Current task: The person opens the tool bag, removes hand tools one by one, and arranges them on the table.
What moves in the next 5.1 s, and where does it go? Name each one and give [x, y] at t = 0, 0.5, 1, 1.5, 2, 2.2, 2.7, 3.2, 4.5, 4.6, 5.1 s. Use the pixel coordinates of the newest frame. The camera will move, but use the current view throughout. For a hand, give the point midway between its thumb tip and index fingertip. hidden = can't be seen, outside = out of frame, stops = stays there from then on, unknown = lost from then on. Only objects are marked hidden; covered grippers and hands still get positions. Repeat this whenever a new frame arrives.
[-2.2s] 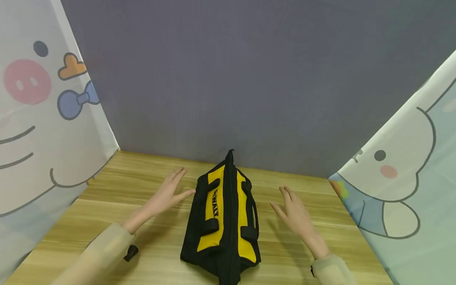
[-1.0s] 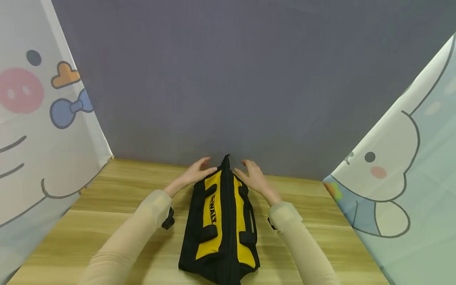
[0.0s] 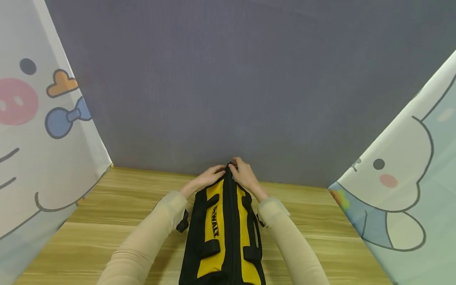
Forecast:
right hand: [229, 162] [225, 163] [226, 160] [226, 164] [227, 164] [227, 165] [227, 165] [227, 167] [227, 179] [226, 180] [227, 185]

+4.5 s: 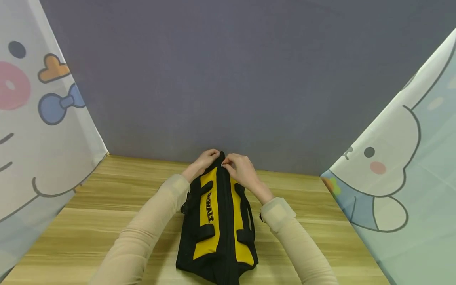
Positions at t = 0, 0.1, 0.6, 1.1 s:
right hand: [222, 167] [221, 168] [221, 172] [222, 179]

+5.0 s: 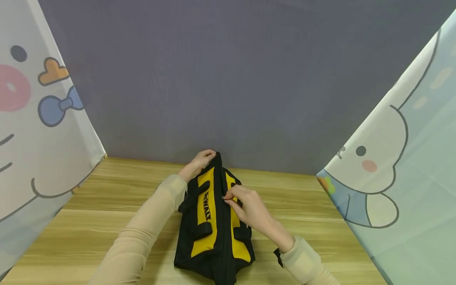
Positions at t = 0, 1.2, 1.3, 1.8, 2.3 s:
right hand: [223, 205] [224, 216] [224, 216] [224, 220] [225, 230]

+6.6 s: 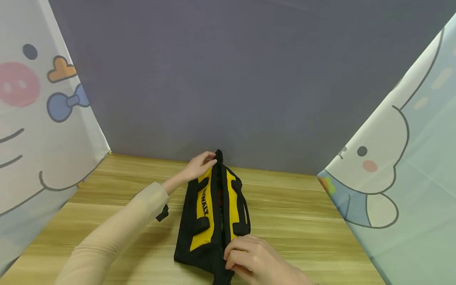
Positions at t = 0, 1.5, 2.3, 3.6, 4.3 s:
left hand: [214, 159] [202, 193] [192, 205] [191, 202] [193, 207]
right hand: [226, 276] [215, 208] [236, 210] [218, 205] [203, 205]

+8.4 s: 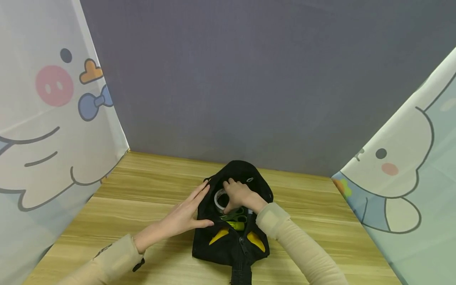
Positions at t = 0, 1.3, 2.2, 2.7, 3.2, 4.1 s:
white tape roll: [224, 200] [226, 200] [229, 197] [232, 193] [241, 185] [267, 183]
right hand: [221, 201] [223, 203] [226, 200] [230, 196] [239, 187] [266, 184]

